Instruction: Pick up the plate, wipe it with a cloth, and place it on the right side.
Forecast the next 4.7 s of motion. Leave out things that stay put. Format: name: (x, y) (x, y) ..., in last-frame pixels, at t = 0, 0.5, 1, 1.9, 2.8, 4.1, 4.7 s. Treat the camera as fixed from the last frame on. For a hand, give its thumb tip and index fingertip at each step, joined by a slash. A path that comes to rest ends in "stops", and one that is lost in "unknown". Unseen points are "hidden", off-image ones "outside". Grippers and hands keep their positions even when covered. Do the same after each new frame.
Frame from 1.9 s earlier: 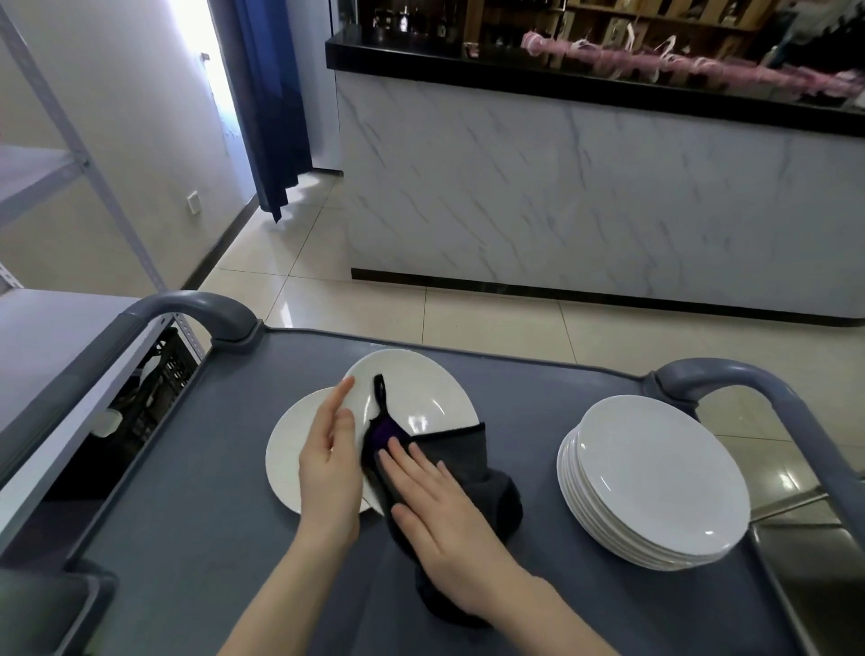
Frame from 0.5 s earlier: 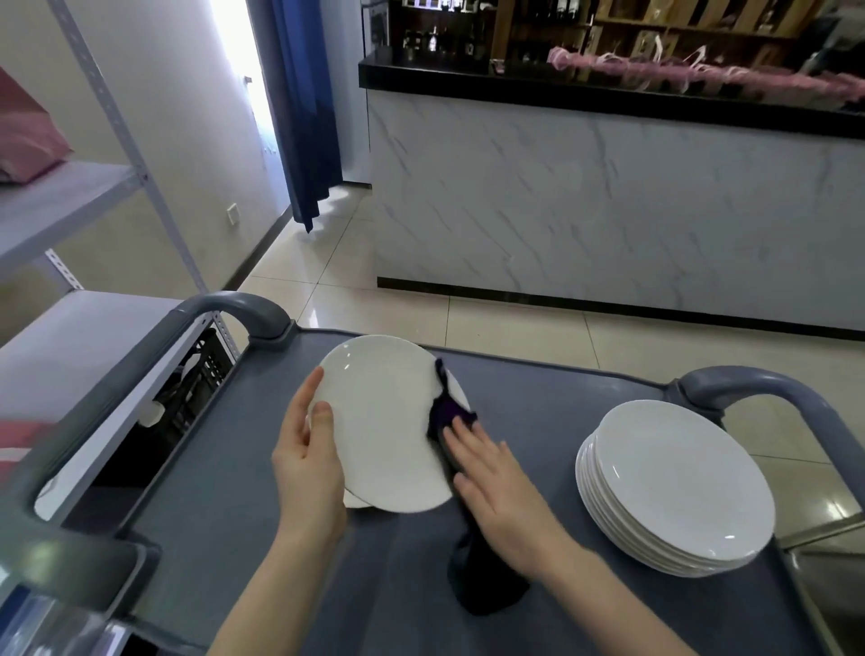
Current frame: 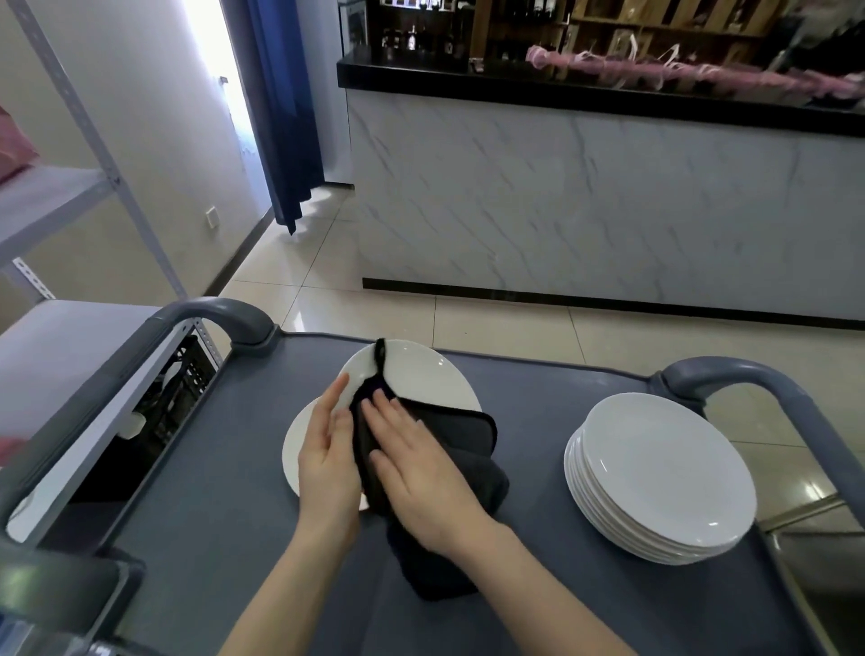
white round plate: (406, 426) (409, 444) (404, 436) (443, 510) (439, 504) (437, 466) (456, 459)
black cloth: (435, 487) (445, 500) (467, 488) (474, 446) (489, 467) (516, 472) (522, 466)
left hand: (341, 411)/(350, 375) (336, 422)/(343, 388) (326, 416)/(330, 385) (412, 429)/(434, 403) (416, 449)/(413, 424) (384, 402)/(402, 395) (390, 428)/(398, 421)
right hand: (373, 449)/(363, 399) (408, 518)/(388, 466) (452, 459)/(460, 409) (455, 442)/(446, 399) (473, 448)/(464, 428) (498, 446)/(500, 421) (514, 436)/(518, 417)

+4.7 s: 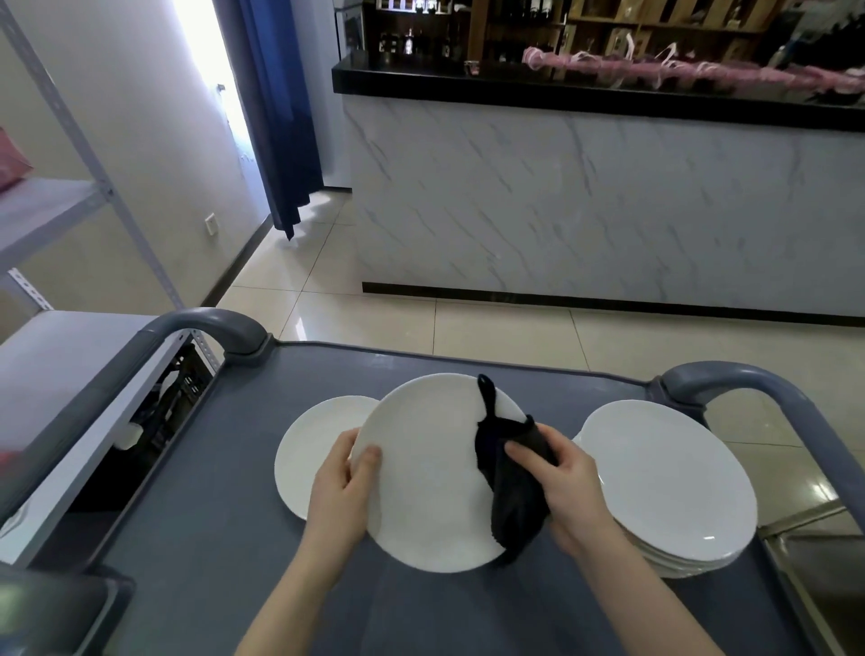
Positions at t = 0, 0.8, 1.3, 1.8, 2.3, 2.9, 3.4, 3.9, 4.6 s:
white round plate: (446, 473) (424, 499) (436, 516) (446, 478) (432, 513) (436, 546) (424, 477) (428, 532) (435, 513)
black cloth: (514, 480) (505, 496) (486, 477) (528, 517) (507, 484) (495, 491) (500, 517) (493, 489) (509, 493)
left hand: (378, 443)/(386, 436) (370, 426)/(390, 431) (411, 436)/(416, 427) (385, 436)/(392, 413) (391, 437)/(401, 426) (416, 451)/(422, 437) (338, 439)/(353, 429) (381, 435)/(399, 439) (394, 423)/(399, 410)
right hand: (506, 448)/(509, 429) (491, 470)/(492, 450) (468, 456)/(462, 440) (515, 465)/(514, 440) (486, 446)/(486, 430) (461, 464)/(456, 453) (490, 463)/(488, 448) (469, 453)/(469, 438) (488, 449)/(488, 444)

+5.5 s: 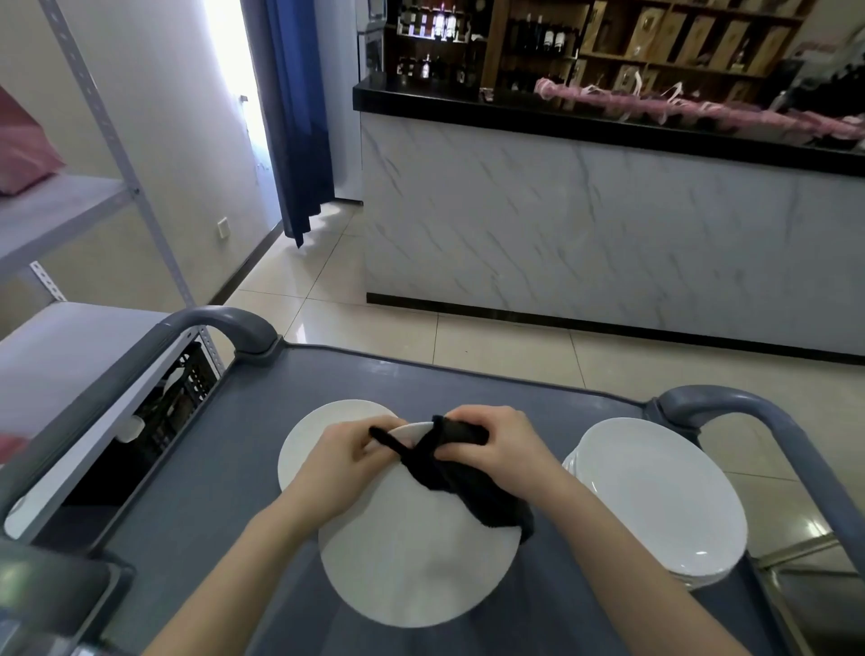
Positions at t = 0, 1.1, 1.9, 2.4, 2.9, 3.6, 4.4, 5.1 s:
white round plate: (419, 525) (442, 464) (413, 520) (450, 462) (424, 478) (417, 471) (393, 472) (397, 474)
black cloth: (466, 471) (503, 500) (491, 514) (505, 506) (482, 504) (450, 443) (453, 469) (460, 507)
left hand: (411, 437)/(426, 442) (368, 445)/(369, 418) (374, 439)/(388, 433) (370, 419)/(358, 401) (393, 451)/(389, 430) (368, 432)/(384, 415) (341, 438)/(353, 423) (352, 432)/(364, 420)
right hand: (435, 453)/(435, 440) (502, 458)/(500, 456) (476, 478)/(476, 468) (506, 472)/(500, 448) (495, 518)/(482, 488) (445, 454)/(425, 405) (462, 512)/(430, 465) (462, 504)/(438, 453)

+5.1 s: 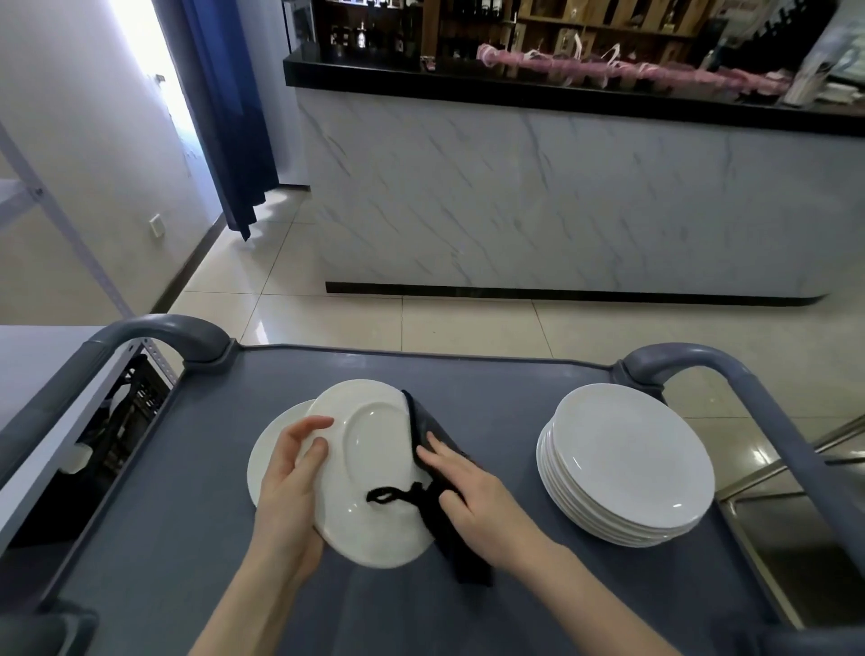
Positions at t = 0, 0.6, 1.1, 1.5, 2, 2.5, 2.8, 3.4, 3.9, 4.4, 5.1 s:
white round plate: (374, 473) (366, 419) (483, 401) (584, 428) (635, 443) stops
white round plate: (309, 464) (309, 464) (309, 464) (309, 464) (309, 464) (309, 464) (309, 464) (309, 464) (317, 464) (317, 459) (364, 415)
black cloth: (443, 494) (428, 518) stops
left hand: (321, 436)/(332, 423) (301, 384)/(307, 375) (401, 410)/(402, 386) (500, 419)/(509, 397) (554, 430)/(570, 414) (568, 432)/(592, 421) (525, 417)/(532, 407) (282, 456)/(286, 436) (264, 478)/(259, 449) (247, 481)/(255, 442) (304, 418)/(292, 393)
right hand: (445, 493)/(415, 444) (440, 448)/(422, 418) (560, 422)/(556, 396) (669, 443)/(654, 422) (713, 466)/(692, 441) (705, 468)/(692, 457) (689, 435)/(697, 399) (378, 453)/(374, 427) (374, 450)/(374, 427) (381, 447)/(380, 420) (433, 419)/(424, 389)

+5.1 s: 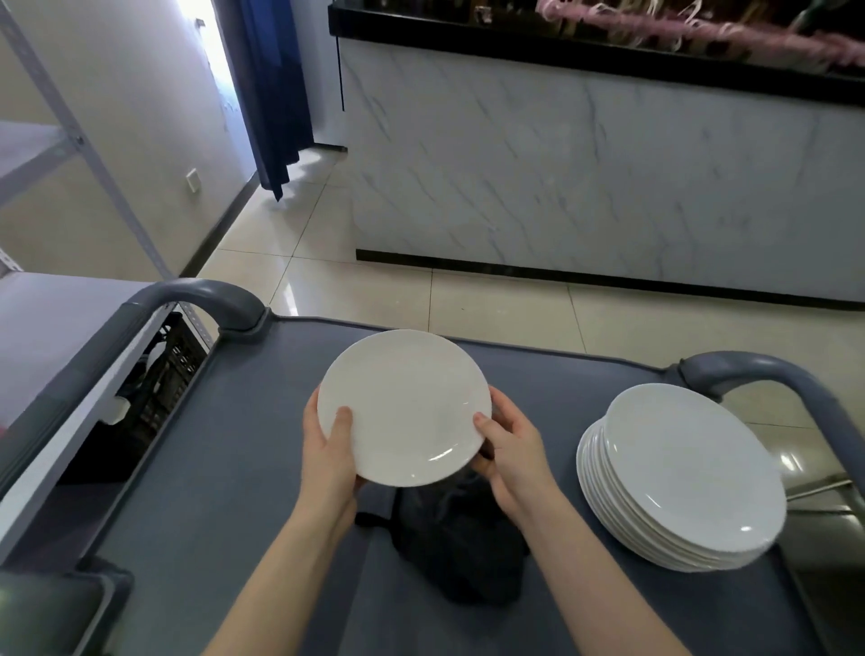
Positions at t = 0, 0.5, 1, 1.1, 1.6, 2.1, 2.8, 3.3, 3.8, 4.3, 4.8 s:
white round plate: (404, 407) (331, 443) (375, 439) (400, 433) (473, 465) (455, 457) (443, 466) (398, 442) (397, 446) (425, 473) (432, 475)
black cloth: (457, 538) (464, 498) (512, 476) (490, 491) (512, 442) (470, 486) (464, 489) (457, 511) (478, 501) (460, 478) (498, 486)
left hand: (341, 405)/(329, 377) (249, 445)/(236, 413) (289, 429)/(290, 392) (316, 420)/(319, 386) (392, 423)/(401, 388) (381, 420)/(396, 385) (362, 434)/(370, 398) (311, 424)/(315, 385) (308, 420)/(315, 386) (342, 430)/(358, 400) (345, 418)/(365, 390)
right hand: (476, 418)/(469, 385) (399, 534)/(412, 485) (535, 424)/(524, 425) (489, 469)/(466, 441) (449, 403)/(456, 351) (408, 475)/(396, 413) (390, 473)/(377, 409) (390, 554)/(372, 487) (471, 484)/(456, 431) (381, 532)/(355, 471) (471, 471)/(472, 406)

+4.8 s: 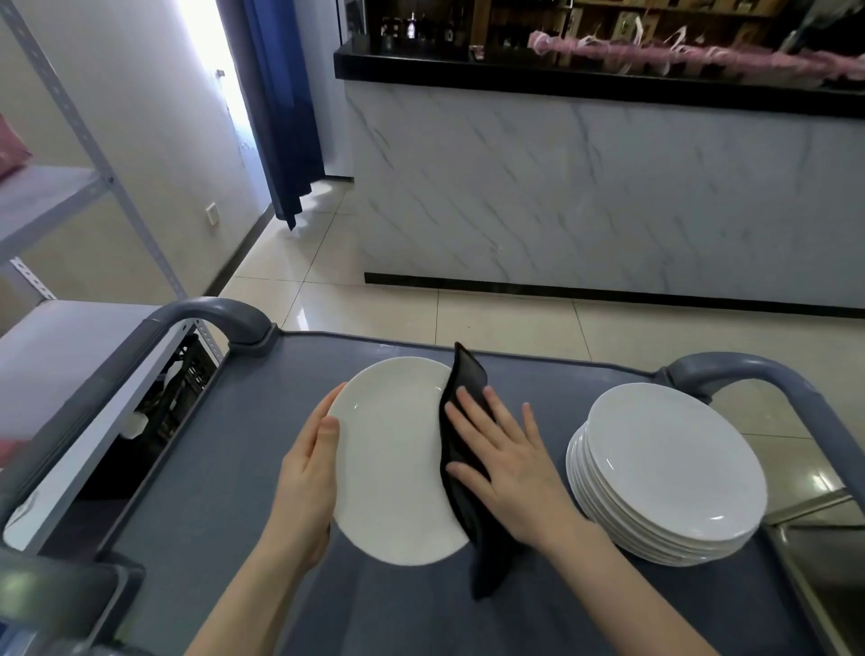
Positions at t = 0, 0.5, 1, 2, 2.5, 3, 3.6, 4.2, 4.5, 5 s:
white round plate: (411, 460) (400, 448) (414, 497) (423, 500) (443, 449) (429, 497) (440, 494) (444, 441) (437, 459) (422, 485)
black cloth: (476, 473) (485, 523) (503, 496) (516, 514) (499, 530) (512, 510) (522, 535) (502, 527) (504, 525) (516, 505)
left hand: (332, 409)/(350, 384) (325, 421)/(329, 389) (385, 434)/(401, 403) (431, 423)/(440, 408) (391, 427)/(391, 419) (427, 439)/(441, 435) (399, 441)/(407, 433) (393, 447)/(387, 426) (381, 433)/(385, 425) (383, 432)/(389, 422)
right hand: (451, 460)/(451, 400) (472, 468)/(489, 420) (460, 432)/(459, 417) (474, 454)/(470, 444) (500, 461)/(496, 452) (465, 442)/(462, 433) (496, 477)/(494, 459) (505, 450)/(501, 440) (501, 454)/(498, 440) (479, 438)/(475, 419)

